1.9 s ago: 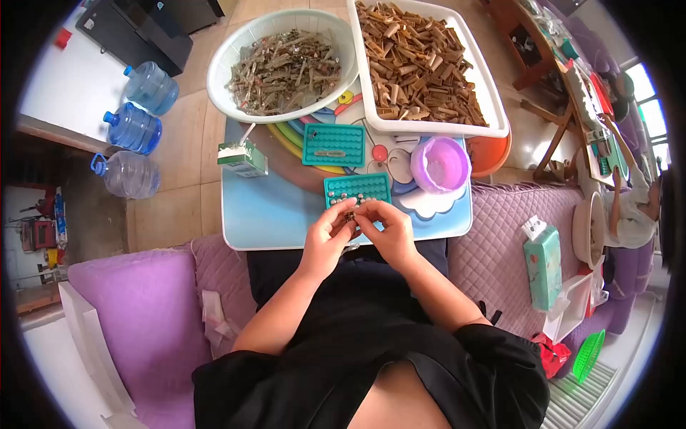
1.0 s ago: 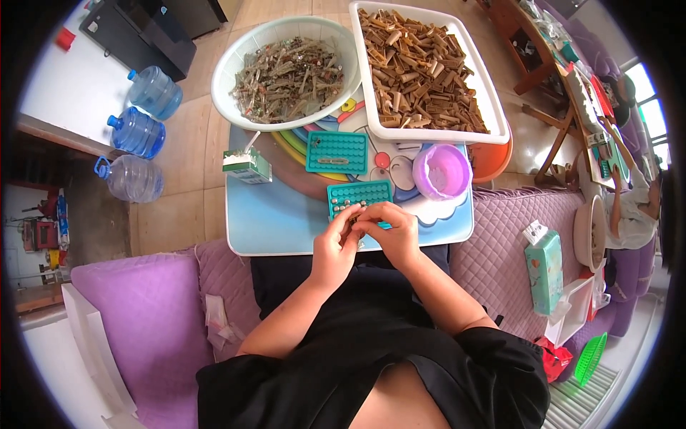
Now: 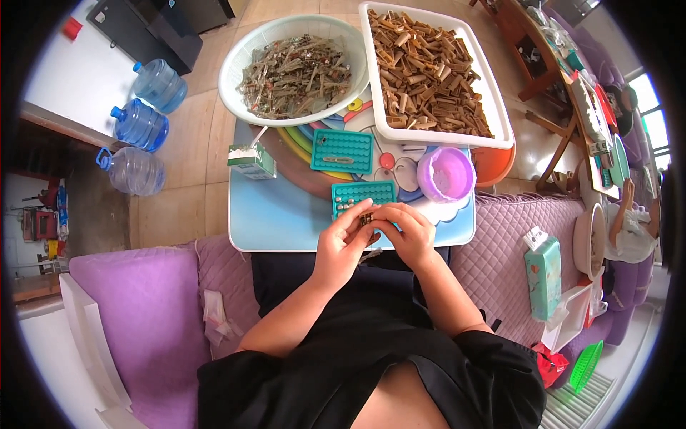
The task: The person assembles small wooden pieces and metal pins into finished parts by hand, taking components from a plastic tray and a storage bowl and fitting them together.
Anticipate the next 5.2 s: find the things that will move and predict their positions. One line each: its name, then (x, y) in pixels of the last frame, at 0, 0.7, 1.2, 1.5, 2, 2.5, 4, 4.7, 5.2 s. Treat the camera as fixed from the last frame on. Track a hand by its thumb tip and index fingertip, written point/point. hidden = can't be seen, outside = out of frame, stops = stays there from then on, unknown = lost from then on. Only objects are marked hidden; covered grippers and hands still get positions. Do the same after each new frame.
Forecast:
brown cork-shaped shell with LED wire: (367, 221) (375, 229) (369, 227) (355, 224) (341, 210) (347, 198) (347, 205) (361, 228) (364, 223)
brown half-shell cover: hidden hidden hidden hidden (445, 75) (378, 178) (349, 202) (362, 226) (365, 221)
left hand: (369, 225)/(371, 201) (375, 237)/(378, 210) (362, 234)/(368, 210) (348, 228)/(356, 208) (334, 210)/(339, 187) (340, 199)/(343, 176) (344, 213)/(341, 186) (370, 236)/(363, 201) (374, 235)/(373, 206)
right hand: (377, 219)/(381, 213) (386, 222)/(370, 203) (372, 222)/(362, 213) (428, 121)/(419, 120) (439, 97)/(435, 91) (382, 193)/(378, 169) (356, 219)/(362, 195) (365, 237)/(364, 214) (367, 241)/(369, 213)

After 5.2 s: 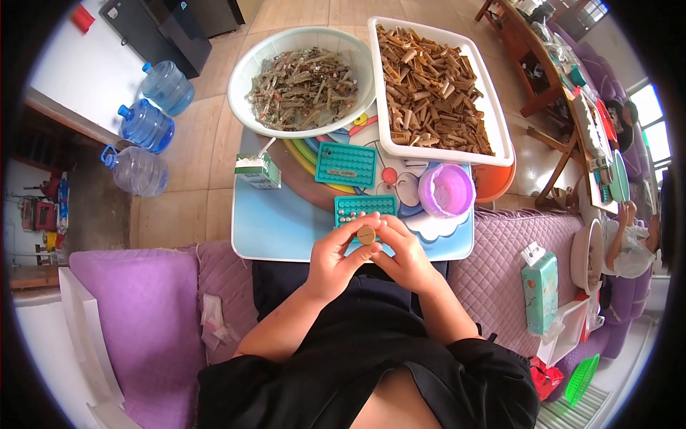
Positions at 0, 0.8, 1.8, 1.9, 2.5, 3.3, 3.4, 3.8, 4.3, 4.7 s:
brown cork-shaped shell with LED wire: (366, 236) (365, 241) (371, 233) (372, 233) (365, 254) (368, 256) (368, 251) (331, 251) (325, 248) (335, 231)
brown half-shell cover: (367, 234) (366, 240) (371, 232) (372, 232) (365, 254) (368, 251) (368, 251) (331, 251) (333, 240) (335, 231)
left hand: (375, 247)/(375, 219) (369, 246)/(368, 228) (359, 241)/(362, 223) (356, 240)/(360, 223) (368, 262)/(373, 240) (375, 257)/(380, 245) (373, 260)/(373, 244) (354, 254)/(349, 248) (320, 231)/(332, 253) (330, 232)/(342, 221)
right hand: (368, 253)/(370, 226) (360, 251)/(358, 224) (391, 230)/(377, 222) (392, 229)/(377, 222) (378, 251)/(369, 233) (371, 255)/(366, 231) (387, 242)/(381, 225) (437, 196)/(435, 193) (435, 192)/(432, 191) (447, 197)/(444, 185)

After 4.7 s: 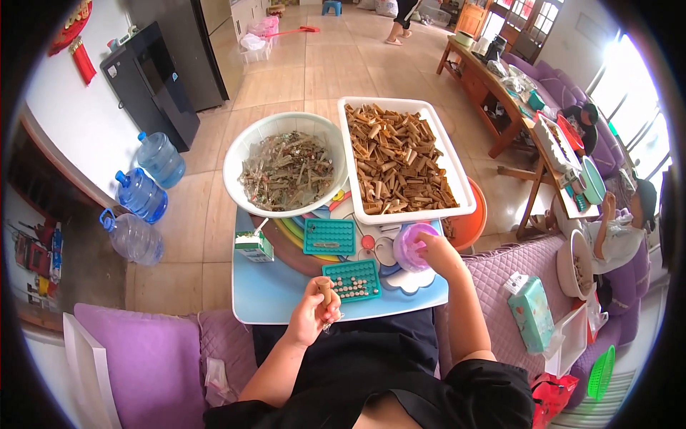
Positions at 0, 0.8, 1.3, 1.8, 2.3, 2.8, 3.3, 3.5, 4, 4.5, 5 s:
brown cork-shaped shell with LED wire: (325, 293) (359, 282) (359, 282) (364, 282) (360, 284) (477, 236) hidden hidden hidden hidden hidden
brown half-shell cover: (325, 293) (359, 282) (359, 282) (364, 282) (360, 284) (477, 236) hidden hidden hidden hidden hidden
left hand: (321, 294)/(331, 284) (352, 281)/(368, 275) (351, 279)/(368, 275) (355, 280)/(372, 281) (355, 283)/(369, 285) (338, 268)/(353, 275) (328, 279)/(328, 257) (342, 286)/(343, 253) (300, 306)/(309, 292) (323, 285)/(335, 276) (315, 299)/(322, 299)
right hand: (422, 252)/(418, 242) (383, 267)/(382, 259) (375, 279)/(381, 275) (376, 282)/(381, 274) (373, 282)/(375, 274) (483, 235)/(477, 233) (504, 197)/(502, 194) (441, 161)/(439, 156) (388, 184)/(390, 178) (322, 215)/(318, 209) (328, 197)/(330, 189)

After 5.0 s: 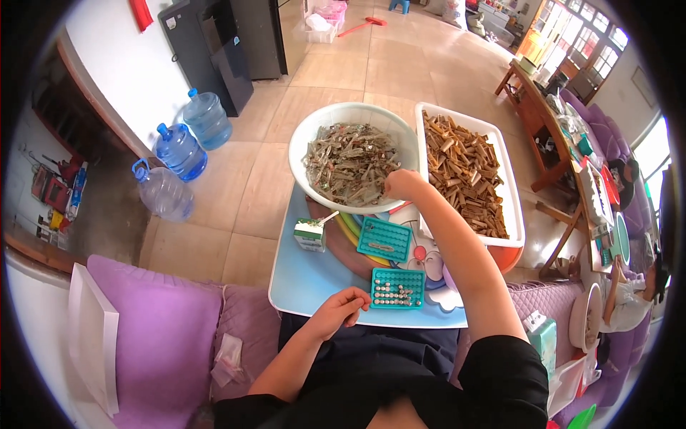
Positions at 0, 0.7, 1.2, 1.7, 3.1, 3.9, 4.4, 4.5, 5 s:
brown half-shell casing: hidden hidden hidden (359, 272) (403, 297) (400, 293) (391, 294) (387, 291) (393, 301)
coiled LED wire with metal contacts: hidden hidden (383, 162) (390, 253) hidden (411, 315) (403, 316) (397, 321) (396, 323)
left hand: (361, 300)/(367, 302) (371, 305)/(377, 305) (364, 305)/(372, 304) (381, 265)/(380, 253) (403, 304)/(408, 281) (387, 284)/(394, 279) (386, 295)/(384, 283) (385, 296)/(382, 287) (385, 290)/(393, 283)
right hand: (387, 198)/(390, 191) (383, 192)/(377, 184) (387, 171)/(387, 160) (405, 255)/(399, 238) (410, 300)/(410, 290) (408, 308)/(416, 276) (397, 310)/(400, 280) (394, 312)/(397, 284) (394, 313)/(395, 296)

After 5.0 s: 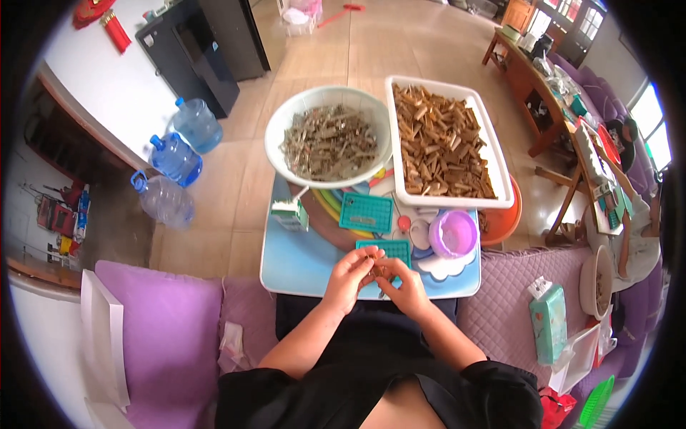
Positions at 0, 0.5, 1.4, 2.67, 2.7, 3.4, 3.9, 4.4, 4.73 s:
brown half-shell casing: (375, 269) (353, 263) (359, 266) (360, 272) (358, 272) (352, 274) (357, 269) (356, 276) (351, 281)
coiled LED wire with metal contacts: (381, 292) (351, 289) (354, 291) (355, 295) (353, 294) (351, 296) (358, 296) (358, 300) (353, 302)
left hand: (366, 259)/(374, 251) (349, 260)/(354, 250) (353, 261)/(359, 252) (355, 263)/(360, 253) (353, 263)/(358, 253) (349, 262)/(353, 253) (355, 263)/(359, 254) (353, 265)/(359, 259) (350, 266)/(355, 259)
right hand: (379, 283)/(377, 264) (403, 262)/(401, 253) (399, 264)/(399, 259) (396, 264)/(394, 258) (394, 266)/(393, 259) (379, 264)/(381, 257) (371, 270)/(371, 262) (367, 276)/(365, 262) (362, 282)/(360, 265)

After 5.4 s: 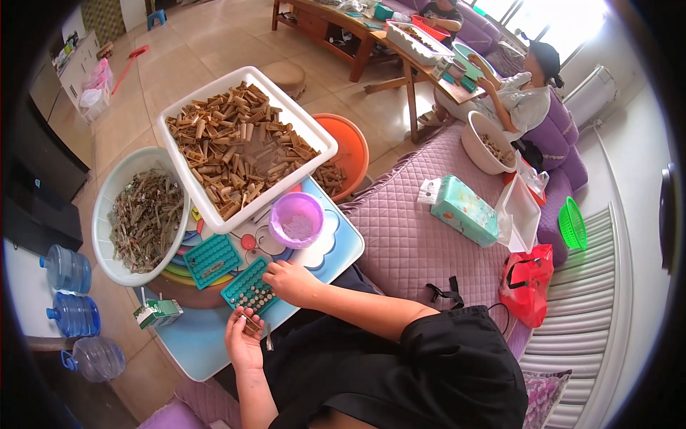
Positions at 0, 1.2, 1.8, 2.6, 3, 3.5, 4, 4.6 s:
brown half-shell casing: (250, 323) hidden (260, 327) (257, 323) (259, 322) (240, 331) (242, 326) (253, 294)
coiled LED wire with metal contacts: (268, 339) hidden (276, 343) (273, 338) (274, 338) (262, 338) (267, 343) (280, 320)
right hand: (277, 289)/(271, 282) (278, 290)/(274, 284) (263, 310)/(263, 303) (253, 312)/(250, 305) (255, 312)/(252, 308) (241, 315)/(235, 307) (244, 326)/(231, 323) (254, 288)/(243, 288)

